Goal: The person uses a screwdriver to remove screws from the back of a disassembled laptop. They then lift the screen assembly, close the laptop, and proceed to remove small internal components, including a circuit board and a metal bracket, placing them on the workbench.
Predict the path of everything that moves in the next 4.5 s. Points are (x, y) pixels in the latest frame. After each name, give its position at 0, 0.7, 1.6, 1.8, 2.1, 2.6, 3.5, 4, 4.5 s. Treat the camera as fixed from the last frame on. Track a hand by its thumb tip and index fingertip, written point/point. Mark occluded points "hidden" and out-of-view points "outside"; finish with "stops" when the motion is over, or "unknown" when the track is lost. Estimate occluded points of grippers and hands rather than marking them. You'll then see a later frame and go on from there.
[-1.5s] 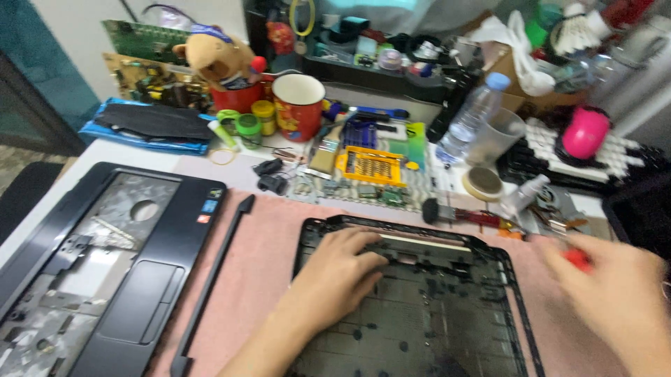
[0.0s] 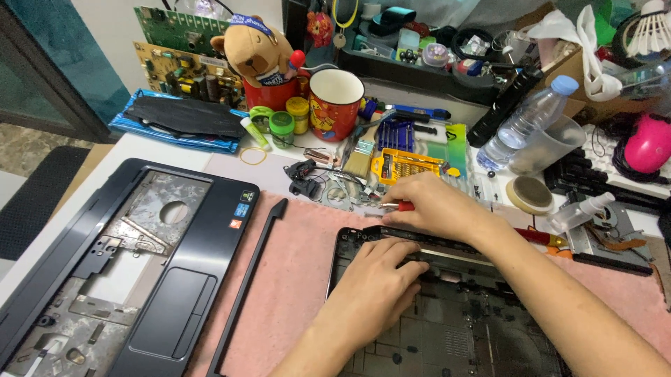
red-handled screwdriver: (399, 206) (611, 340) hidden hidden hidden hidden hidden (602, 343) (602, 343)
left hand: (416, 287)/(425, 265) (401, 267)/(400, 251) (483, 299)/(493, 281) (481, 299)/(487, 282) (481, 301)/(487, 283) (483, 306)/(490, 284) (479, 297)/(483, 283) (471, 299)/(466, 294) (456, 302)/(460, 294)
right hand: (384, 222)/(385, 207) (588, 338)/(575, 318) (522, 292)/(528, 296) (519, 287)/(529, 301) (517, 288)/(520, 288) (519, 290)/(523, 293) (557, 295)/(566, 299) (503, 187)/(502, 183) (496, 179)/(494, 177)

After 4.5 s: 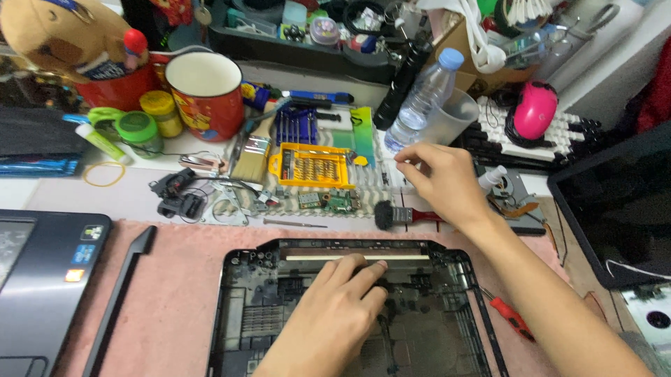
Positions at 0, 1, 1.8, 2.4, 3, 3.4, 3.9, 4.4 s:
thin silver precision screwdriver: (295, 223) (295, 223) (295, 223) (287, 226) (476, 270) (464, 273) (461, 274) (468, 276)
left hand: (370, 311)/(374, 300) (384, 310)/(385, 293) (381, 309)/(378, 308) (371, 311)/(375, 308) (401, 300)/(401, 248) (415, 297)/(396, 249) (417, 293)/(396, 247) (419, 290)/(403, 243)
right hand: (399, 167)/(397, 165) (440, 291)/(431, 283) (428, 287)/(422, 275) (299, 225)/(313, 227) (455, 284)/(466, 274) (446, 280)/(454, 274) (445, 282)/(454, 274) (450, 282)/(461, 276)

